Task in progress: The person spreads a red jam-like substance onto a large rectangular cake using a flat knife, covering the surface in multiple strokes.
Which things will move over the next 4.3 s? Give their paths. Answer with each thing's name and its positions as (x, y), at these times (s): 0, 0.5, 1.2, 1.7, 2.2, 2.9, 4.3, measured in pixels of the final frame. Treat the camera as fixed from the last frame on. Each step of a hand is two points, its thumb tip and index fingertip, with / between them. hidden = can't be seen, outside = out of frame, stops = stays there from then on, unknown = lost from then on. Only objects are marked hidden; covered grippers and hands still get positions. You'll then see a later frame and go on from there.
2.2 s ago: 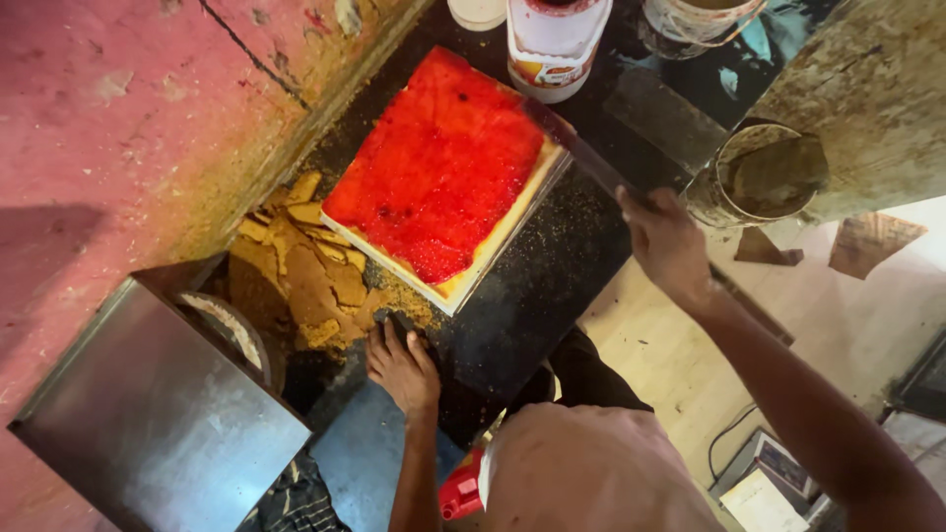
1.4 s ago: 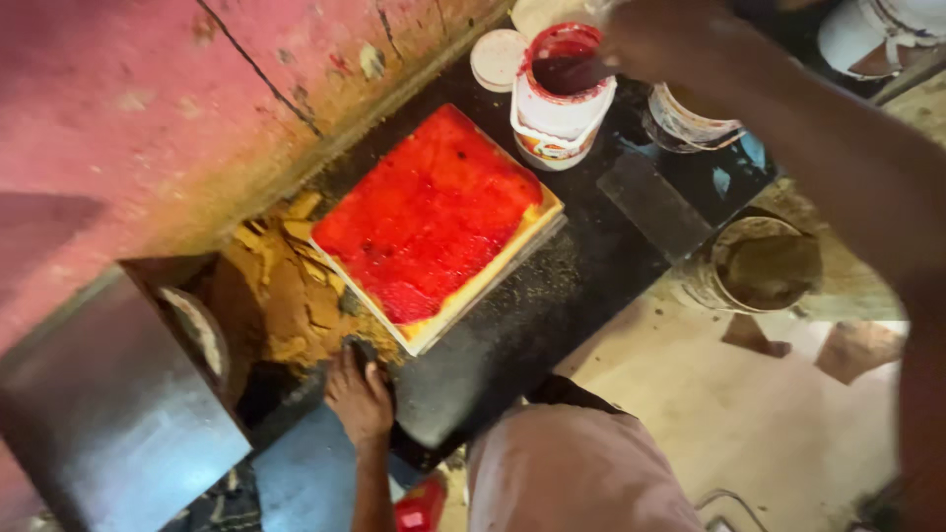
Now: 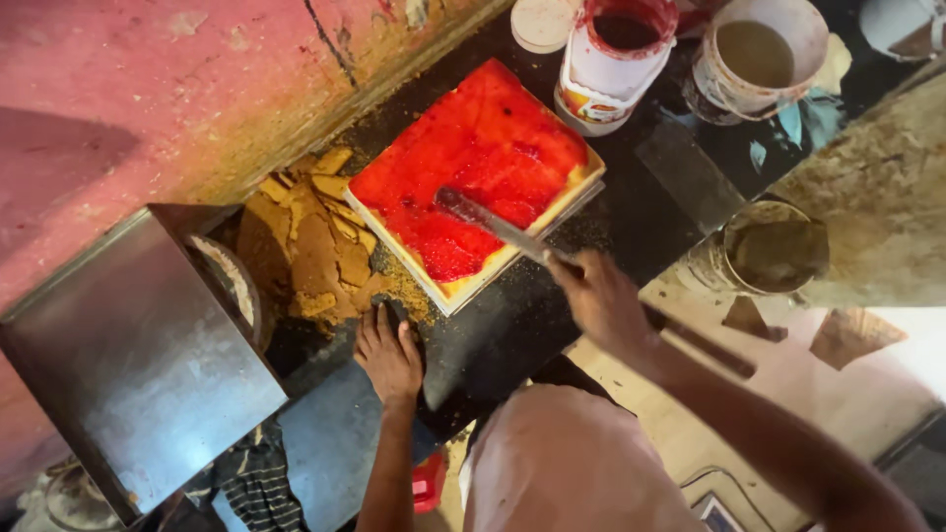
long flat knife with wooden handle: (547, 257) (535, 245) (527, 271) (569, 275) (569, 288) (582, 211) (551, 313)
right hand: (572, 277)/(550, 252) (558, 275)/(540, 250) (541, 284)/(542, 266) (578, 305)/(575, 278) (583, 317)/(581, 289) (605, 238)/(595, 218) (581, 327)/(554, 311)

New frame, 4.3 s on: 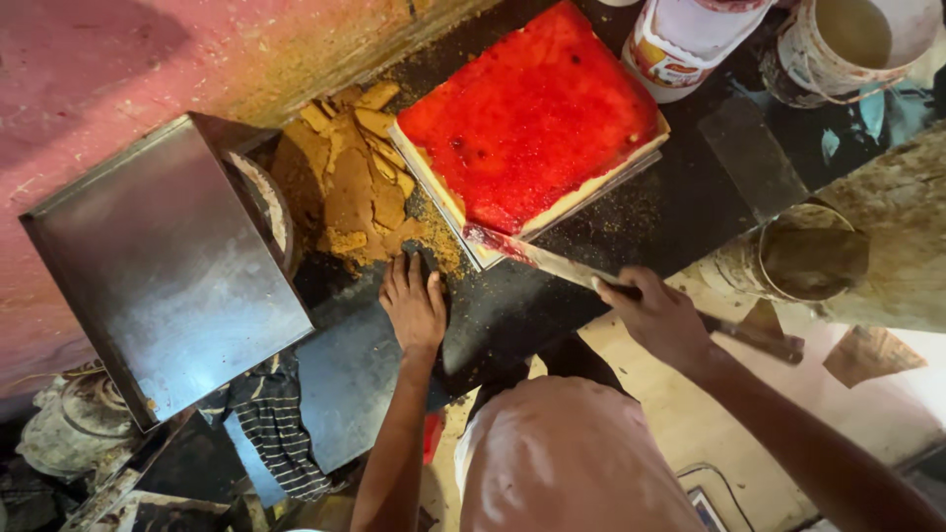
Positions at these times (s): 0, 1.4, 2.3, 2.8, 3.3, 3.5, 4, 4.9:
long flat knife with wooden handle: (594, 279) (565, 210) (535, 203) (543, 204) (625, 152) (599, 119) (646, 125) (880, 15)
right hand: (623, 299)/(600, 277) (587, 220)/(563, 207) (539, 222)/(530, 205) (559, 228)/(542, 197) (632, 185)/(619, 152) (609, 135)/(602, 113) (657, 163)/(649, 124) (899, 42)/(875, 9)

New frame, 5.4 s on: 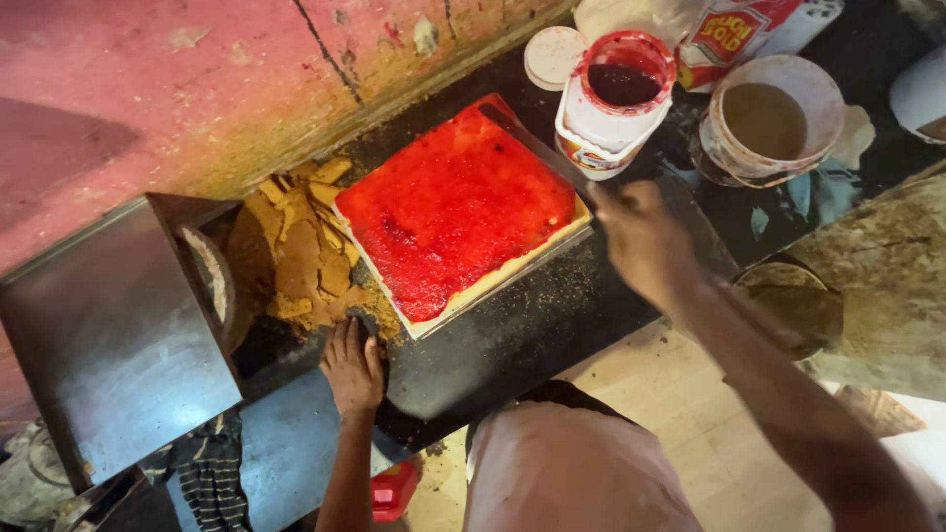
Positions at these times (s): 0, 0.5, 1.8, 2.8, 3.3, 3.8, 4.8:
long flat knife with wooden handle: (582, 183) (558, 178) (578, 195) (557, 233) (472, 281) (463, 334) (568, 313)
right hand: (603, 220)/(588, 190) (578, 219)/(565, 190) (589, 235)/(581, 207) (570, 267)/(561, 250) (486, 302)/(483, 279) (470, 356)/(465, 339) (564, 351)/(564, 332)

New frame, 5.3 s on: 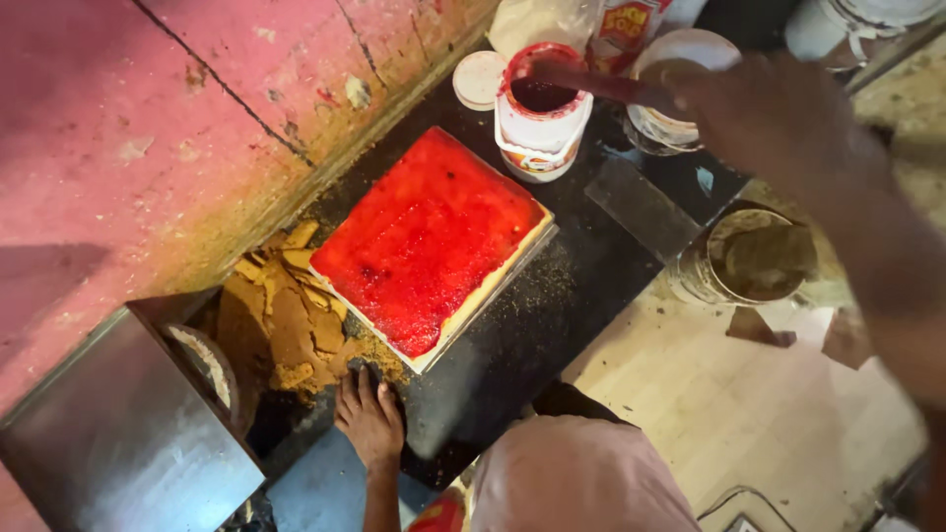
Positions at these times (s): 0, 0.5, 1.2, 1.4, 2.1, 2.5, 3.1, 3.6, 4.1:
long flat knife with wooden handle: (659, 98) (685, 87) (629, 279) (587, 325) (585, 310) (551, 326) (501, 328) (467, 312) (464, 343)
right hand: (685, 122)/(664, 94) (703, 92)/(698, 94) (641, 304)/(632, 287) (601, 342)/(594, 323) (592, 332)/(585, 303) (558, 349)/(553, 335) (521, 348)/(514, 334) (495, 333)/(483, 317) (492, 363)/(472, 341)

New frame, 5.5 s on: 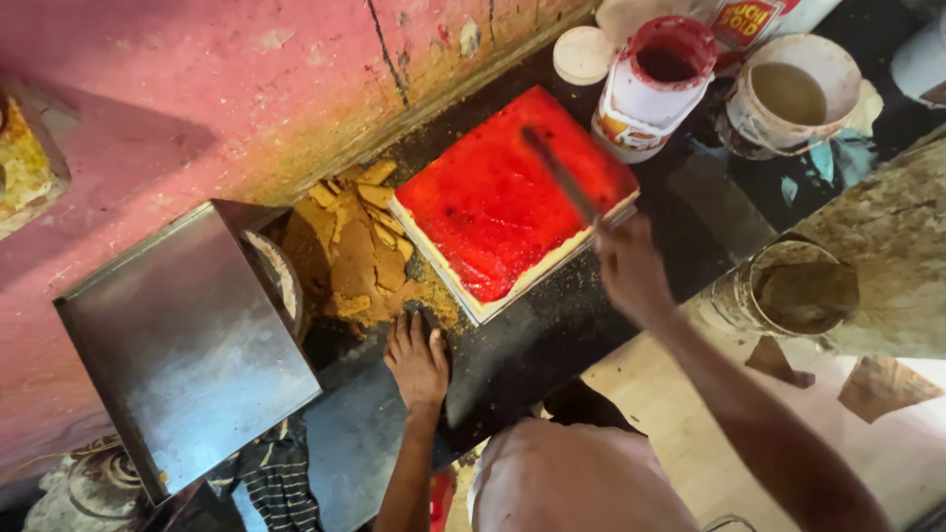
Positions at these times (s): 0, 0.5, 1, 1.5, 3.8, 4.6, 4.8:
long flat knife with wooden handle: (594, 219) (632, 228) (727, 103) (806, 145) hidden (600, 124) (630, 155)
left hand: (436, 332)/(414, 312) (431, 335)/(407, 315) (476, 262)/(452, 235) (587, 273)/(568, 232) (447, 327)/(417, 312) (446, 324)/(420, 305) (448, 323)/(422, 304)
right hand: (599, 250)/(590, 236) (631, 260)/(633, 253) (729, 150)/(725, 134) (830, 197)/(823, 152) (712, 146)/(695, 102) (621, 148)/(607, 117) (649, 189)/(639, 148)

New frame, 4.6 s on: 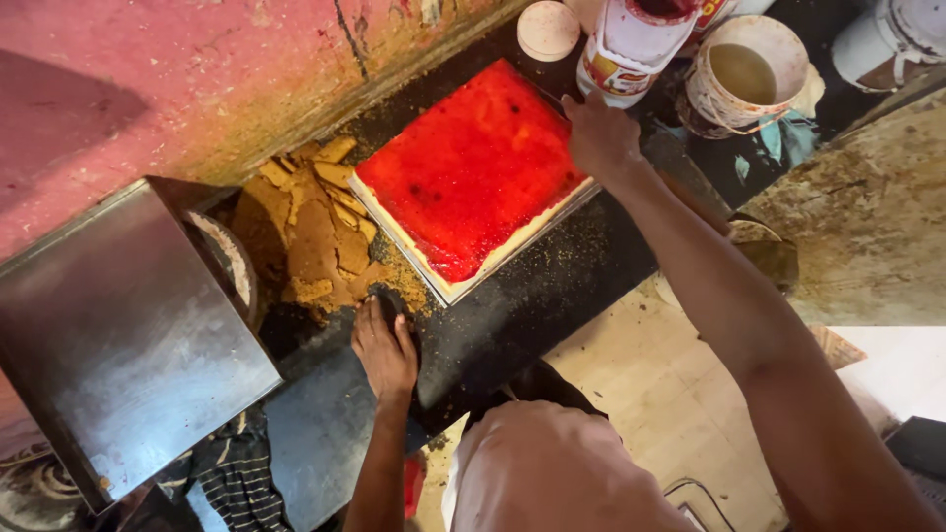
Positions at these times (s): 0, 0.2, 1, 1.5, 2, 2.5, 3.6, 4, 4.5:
long flat knife with wooden handle: (559, 105) (590, 137) (634, 178) (735, 97) (758, 126) (667, 200) (449, 255) (505, 337) (706, 45)
left hand: (400, 317)/(371, 297) (402, 316)/(374, 296) (400, 317)/(372, 297) (395, 321)/(366, 300) (404, 328)/(372, 309) (408, 331)/(375, 312) (328, 262)/(373, 228) (323, 274)/(368, 239) (352, 259)/(376, 219)
right hand: (580, 130)/(566, 97) (609, 173)/(598, 130) (664, 226)/(644, 182) (753, 142)/(748, 100) (789, 178)/(775, 130) (675, 203)/(660, 213) (461, 275)/(449, 248) (529, 369)/(500, 337) (707, 93)/(706, 69)

